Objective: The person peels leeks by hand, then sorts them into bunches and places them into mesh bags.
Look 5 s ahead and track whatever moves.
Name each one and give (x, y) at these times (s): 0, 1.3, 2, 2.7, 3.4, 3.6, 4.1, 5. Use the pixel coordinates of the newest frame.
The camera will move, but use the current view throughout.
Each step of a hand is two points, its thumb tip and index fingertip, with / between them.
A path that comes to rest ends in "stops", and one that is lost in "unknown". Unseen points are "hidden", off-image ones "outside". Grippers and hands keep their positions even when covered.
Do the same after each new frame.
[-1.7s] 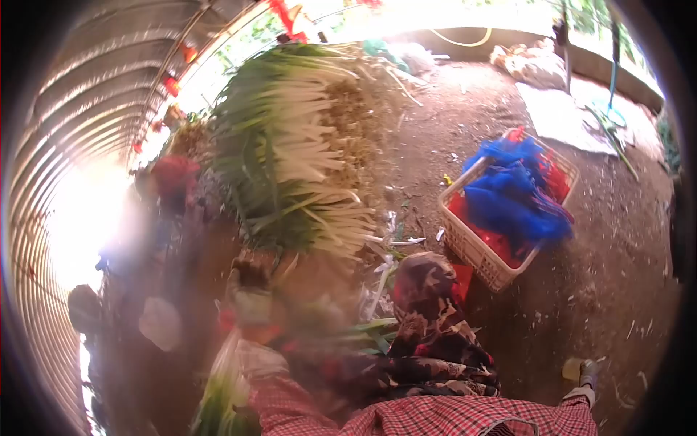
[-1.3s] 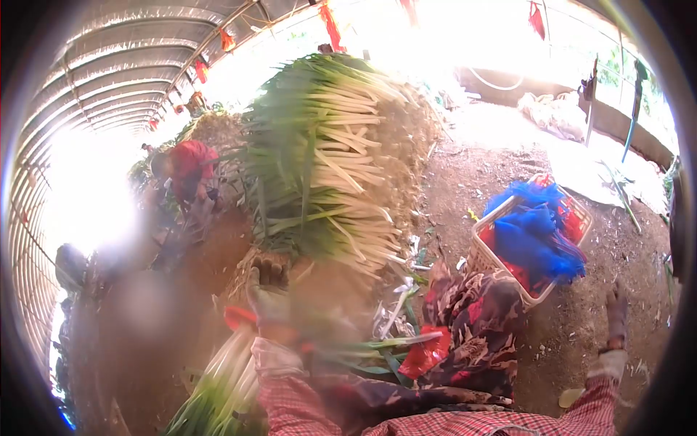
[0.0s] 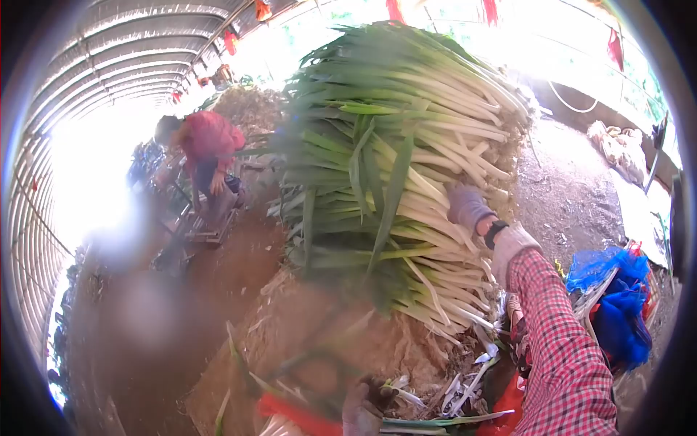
leek with long white stalk: (419, 207) outside outside hidden hidden hidden hidden hidden
leek with pale green leaves: hidden hidden hidden hidden (430, 190) (430, 190) (430, 190) (400, 318)
left hand: (365, 384)/(377, 377) outside/(439, 433) outside outside outside/(362, 427) (397, 425)/(390, 404) (417, 402)/(408, 381) (413, 402)/(394, 381)
right hand: (451, 212)/(449, 187) outside outside outside (465, 371)/(464, 367) (462, 348)/(459, 339) (449, 209)/(442, 193) (412, 330)/(409, 316)

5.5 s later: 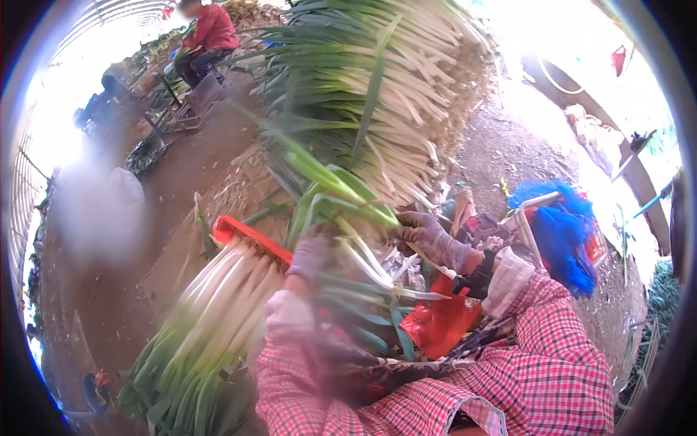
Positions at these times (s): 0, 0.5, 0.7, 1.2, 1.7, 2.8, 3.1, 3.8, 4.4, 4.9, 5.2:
leek with pale green leaves: (376, 215) (408, 258) (393, 259) (149, 337) (185, 345) (195, 330) (195, 330) hidden hidden hidden hidden
straight leek with green leaves: (351, 251) (351, 251) (351, 251) (351, 251) (351, 251) (351, 251) (351, 251) (351, 251) (351, 251) (331, 223) (340, 232)
left hand: (332, 227)/(334, 226) (331, 316)/(333, 307) (330, 333)/(328, 313) (222, 420)/(201, 398) (198, 377)/(186, 357) (206, 372)/(199, 363) (198, 361)/(194, 357) (249, 314)/(236, 297) (369, 273)/(368, 260) (366, 279)/(367, 263) (366, 279)/(365, 250)
right hand: (392, 231)/(388, 227) (412, 284)/(411, 290) (404, 236)/(399, 245) (211, 336)/(188, 328) (236, 300)/(212, 290) (243, 300)/(230, 298) (243, 289)/(241, 287) (283, 313)/(271, 305) (373, 274)/(373, 263) (360, 276)/(358, 272) (380, 275)/(383, 286)

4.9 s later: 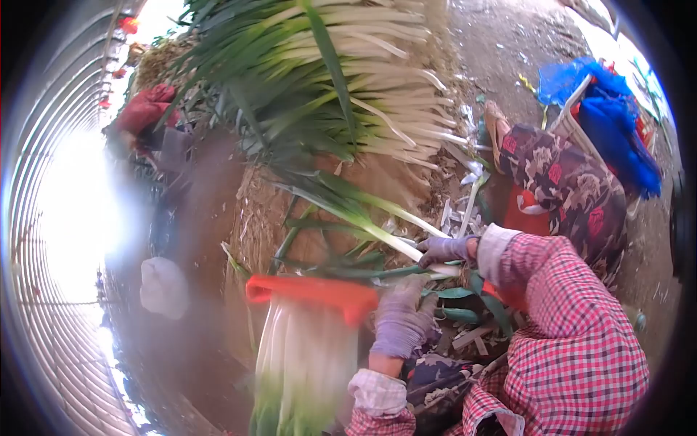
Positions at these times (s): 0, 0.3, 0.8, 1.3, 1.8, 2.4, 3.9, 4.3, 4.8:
straight leek with green leaves: (362, 222) (377, 242) (423, 294) (445, 329) (483, 303) (444, 367) (267, 396) (264, 398) (263, 392)
left hand: (431, 296)/(424, 275) (430, 290)/(416, 255) (408, 276)/(392, 260) (430, 325)/(428, 304) (465, 291)/(453, 250) (384, 344)/(359, 337) (304, 418)/(273, 404) (292, 419)/(266, 410) (287, 409)/(263, 405)
right hand: (420, 267)/(416, 260) (445, 279)/(453, 290) (558, 386)/(547, 381) (572, 337)/(561, 345) (590, 402)/(557, 410) (628, 355)/(610, 357) (305, 363)/(279, 350) (297, 361)/(272, 348) (289, 366)/(275, 351)

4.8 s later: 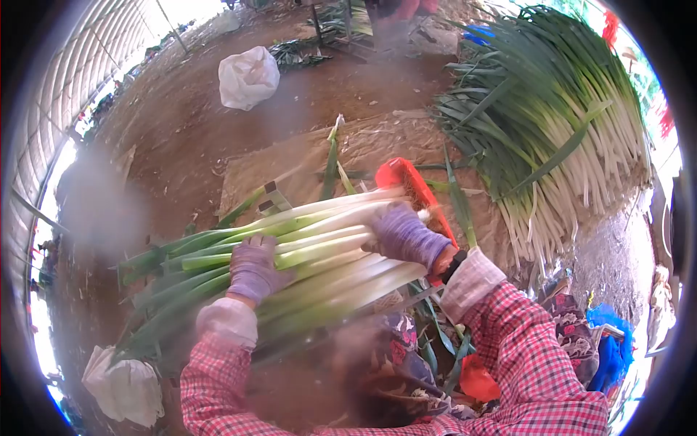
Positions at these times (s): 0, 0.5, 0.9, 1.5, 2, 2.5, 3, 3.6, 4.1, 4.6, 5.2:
slender curved leek: (462, 209) (462, 209) (462, 209) (462, 209) (462, 209) (462, 209) (488, 226) (543, 330) (414, 284) (285, 275) hidden
left hand: (288, 273)/(271, 244) (290, 268)/(270, 241) (283, 261)/(280, 239) (288, 268)/(284, 245) (279, 269)/(275, 233) (452, 239)/(434, 204) (517, 303)/(519, 277) (496, 315)/(507, 306) (369, 250)/(400, 219) (278, 290)/(257, 252) (262, 286)/(257, 264)
right hand: (365, 246)/(368, 223) (357, 239)/(354, 212) (357, 236)/(352, 208) (343, 211)/(347, 194) (338, 220)/(347, 202) (482, 289)/(477, 280) (466, 295)/(469, 293) (554, 385)/(543, 379) (524, 336)/(524, 317) (378, 251)/(369, 228) (364, 237)/(354, 220)

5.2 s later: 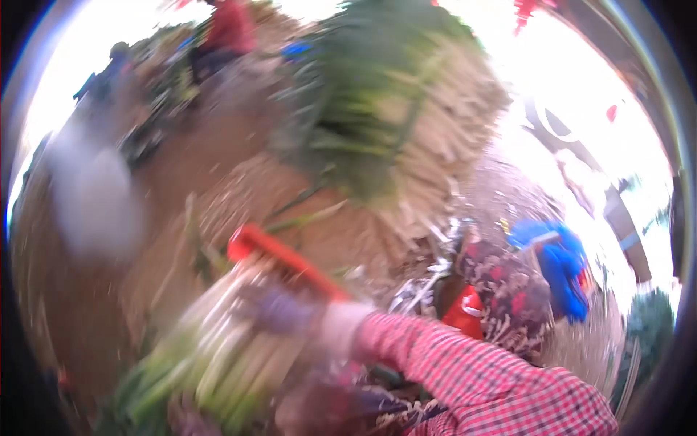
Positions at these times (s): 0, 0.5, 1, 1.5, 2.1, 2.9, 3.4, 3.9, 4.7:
handful of unpeeled leeks: hidden (403, 126) (403, 126) (398, 125) (366, 192) (340, 221) stops
thick leek with dark leaves: hidden hidden hidden hidden hidden (373, 241) (430, 295) (421, 304) (228, 400)
left hand: (201, 411)/(183, 393) (275, 336)/(251, 306) (384, 255)/(384, 245) (404, 252)/(400, 236) (420, 246)/(408, 229) (428, 250)/(417, 233) (424, 301)/(434, 274) (399, 313)/(422, 292) (234, 421)/(202, 399)
right hand: (252, 320)/(234, 310) (363, 251)/(351, 223) (444, 145)/(452, 127) (437, 148)/(441, 136) (405, 224)/(408, 214) (407, 228)/(409, 228) (481, 309)/(465, 321) (539, 347)/(514, 341) (270, 354)/(232, 329)

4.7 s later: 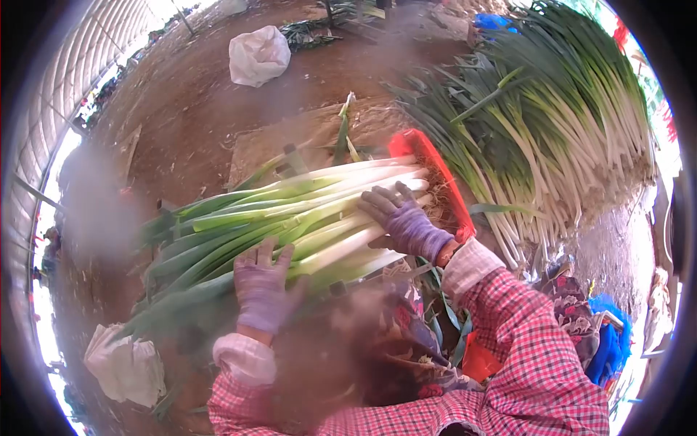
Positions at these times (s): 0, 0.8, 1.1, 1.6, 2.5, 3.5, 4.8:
thick leek with dark leaves: (305, 265) (305, 252) (302, 250) (318, 251) (318, 251) (318, 251) hidden
leek with long white stalk: hidden hidden hidden hidden (510, 194) (487, 191) (495, 341)
left hand: (301, 283)/(288, 246) (304, 271)/(288, 225) (299, 265)/(281, 215) (296, 265)/(282, 218) (548, 279)/(555, 239) (506, 291)/(513, 266) (317, 184)/(350, 34)
right hand: (376, 245)/(361, 202) (369, 232)/(362, 189) (370, 233)/(364, 192) (369, 239)/(368, 182) (509, 245)/(510, 226) (504, 231)/(507, 229) (580, 362)/(577, 345)

